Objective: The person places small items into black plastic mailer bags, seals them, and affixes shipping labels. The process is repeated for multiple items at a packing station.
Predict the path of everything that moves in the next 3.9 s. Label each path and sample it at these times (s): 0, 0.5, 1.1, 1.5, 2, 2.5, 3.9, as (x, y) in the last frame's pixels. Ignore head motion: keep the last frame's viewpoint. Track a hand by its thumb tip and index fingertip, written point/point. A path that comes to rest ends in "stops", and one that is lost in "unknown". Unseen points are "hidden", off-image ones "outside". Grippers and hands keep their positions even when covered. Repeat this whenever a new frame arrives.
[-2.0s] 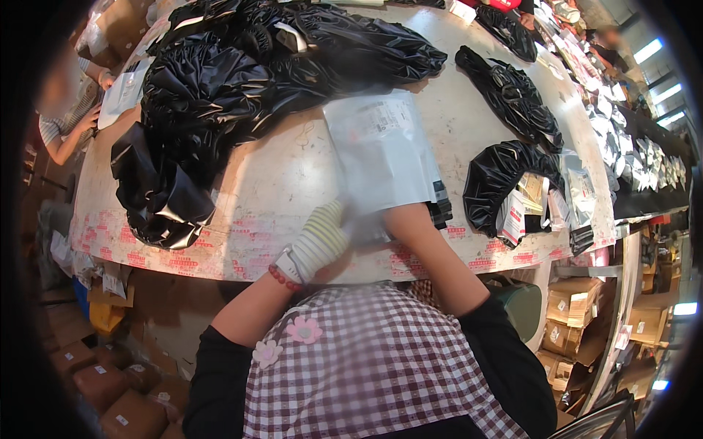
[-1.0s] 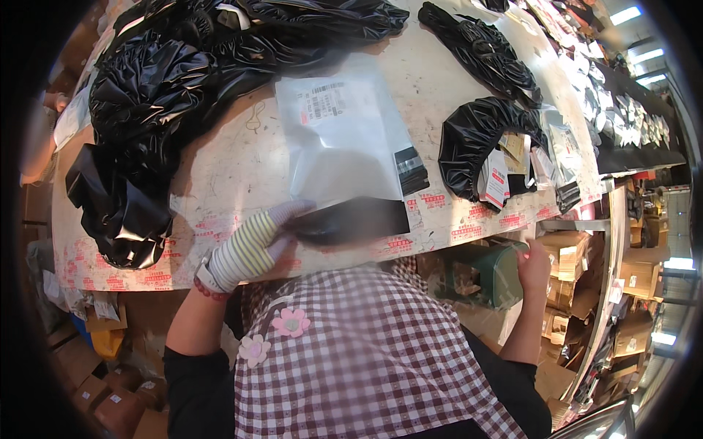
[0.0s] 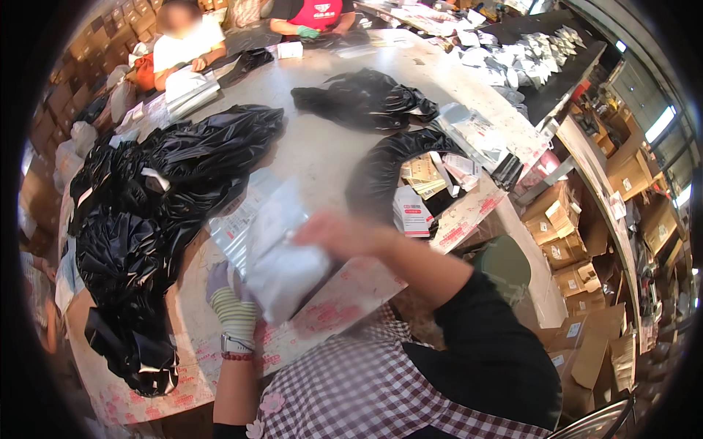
black elastic seat cover: hidden hidden (180, 217) (172, 247) (258, 279) (222, 249) (282, 253)
left hand: (251, 283)/(222, 265) (284, 288)/(240, 256) (177, 237)/(169, 232) (178, 243)/(176, 224) (273, 309)/(259, 288) (256, 300)/(247, 266) (299, 323)/(284, 288)
right hand: (292, 233)/(302, 244) (313, 235)/(306, 204) (322, 282)/(303, 258) (321, 304)/(281, 304) (321, 271)/(312, 268) (291, 311)/(275, 249) (376, 249)/(372, 225)

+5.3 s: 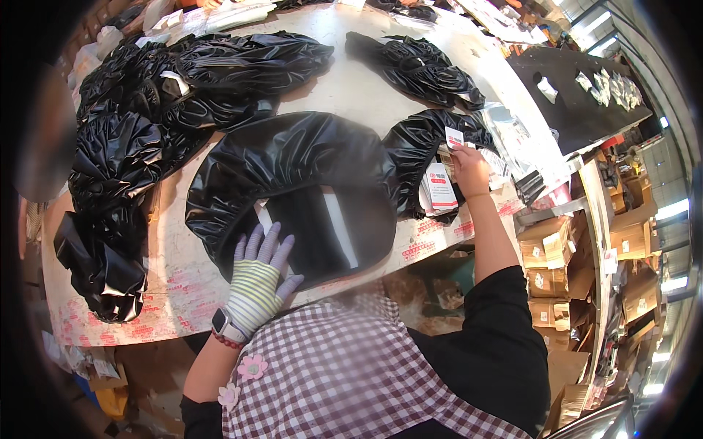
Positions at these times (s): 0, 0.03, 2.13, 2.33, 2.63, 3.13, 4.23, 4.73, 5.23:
grey plastic mailer bag: (320, 177) (320, 177) (320, 177) (320, 177) (320, 177) (320, 177) (320, 177) (320, 177) (291, 181)
black elastic seat cover: (294, 195) (293, 196) (294, 193) (279, 201) (275, 205) (278, 210) (288, 197) (371, 191) (307, 244)
left hand: (296, 282)/(288, 239) (295, 282)/(288, 240) (315, 235)/(314, 203) (320, 278)/(319, 255) (290, 236)/(289, 197) (271, 242)/(269, 193) (276, 207)/(274, 175) (297, 253)/(293, 242) (285, 224)/(283, 214)
right hand: (454, 157)/(453, 154) (454, 157)/(453, 156) (320, 226)/(317, 216) (275, 258)/(279, 251) (280, 287)/(270, 266) (313, 253)/(299, 231) (302, 217)/(281, 183) (386, 220)/(381, 181) (321, 262)/(315, 221)

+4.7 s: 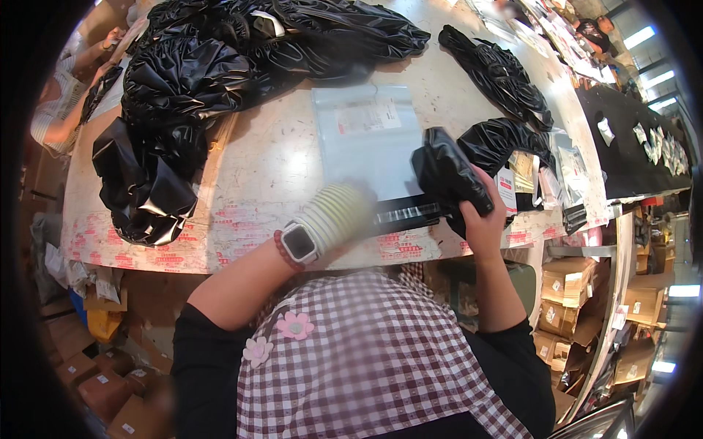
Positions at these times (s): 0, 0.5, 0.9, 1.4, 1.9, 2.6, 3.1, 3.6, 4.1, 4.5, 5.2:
grey plastic mailer bag: (368, 151) (376, 145) (373, 128) (368, 148) (367, 152) (374, 164) (361, 155) (354, 153) hidden hidden hidden
black elastic seat cover: (450, 176) (378, 209) (381, 167) hidden hidden hidden hidden hidden hidden hidden hidden
black elastic seat cover: hidden hidden hidden hidden hidden hidden hidden hidden hidden (335, 58) (375, 169)
left hand: (360, 216)/(358, 205) (361, 184)/(363, 173) (356, 185)/(346, 164) (339, 216)/(341, 212) (339, 216)/(340, 216) (326, 226)/(344, 206) (313, 188)/(322, 182) (320, 177)/(316, 143) (343, 189)/(327, 136) (364, 231)/(350, 180) (361, 229)/(348, 200)
right hand: (457, 206)/(461, 169) (386, 230)/(393, 189) (374, 182)/(383, 160) (370, 201)/(368, 188) (356, 232)/(356, 215) (514, 258)/(521, 254) (411, 185)/(407, 186) (384, 166)/(380, 176) (461, 137)/(466, 109) (335, 112)/(341, 96) (459, 178)/(467, 173)

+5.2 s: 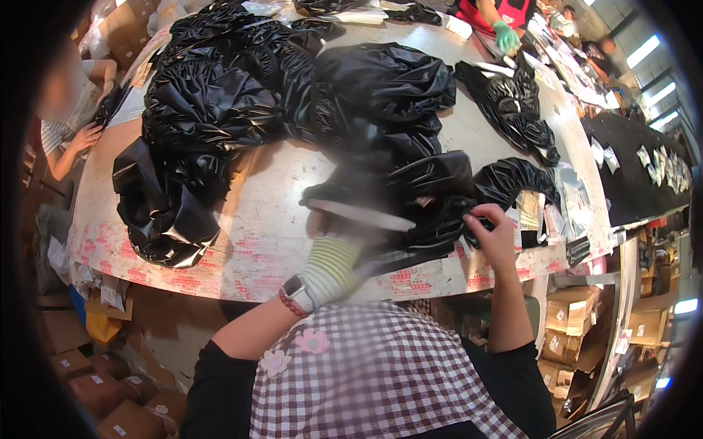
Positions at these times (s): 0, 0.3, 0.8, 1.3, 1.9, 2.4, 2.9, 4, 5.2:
black elastic seat cover: (390, 209) (384, 196) (389, 185) (392, 184) (387, 195) (388, 201) (384, 197) (392, 204) (371, 207)
red and white insert cards: hidden hidden hidden (512, 232) (512, 232) (512, 232) (515, 223) (530, 193) (389, 222)
left hand: (376, 265)/(364, 237) (346, 187)/(328, 151) (392, 306)/(395, 274) (352, 188)/(344, 151) (342, 232)/(348, 201) (381, 285)/(395, 239) (379, 283)/(392, 239) (375, 293)/(388, 256) (296, 249)/(280, 223)
right hand: (468, 218)/(476, 214) (428, 222)/(447, 197) (434, 159)/(419, 136) (425, 240)/(427, 219) (414, 244)/(419, 212) (506, 251)/(510, 231) (503, 245)/(507, 229) (524, 211)/(523, 206) (397, 239)/(403, 209)

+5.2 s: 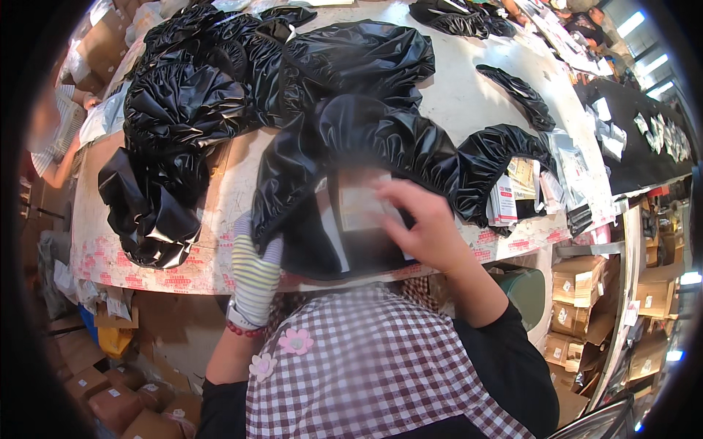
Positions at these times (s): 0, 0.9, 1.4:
black elastic seat cover: (351, 187) (381, 199) (369, 195)
left hand: (278, 237)/(260, 212) (387, 242)/(394, 207) (359, 219)/(373, 193)
right hand: (379, 217)/(381, 185) (408, 229)/(414, 221) (335, 275)/(325, 248)

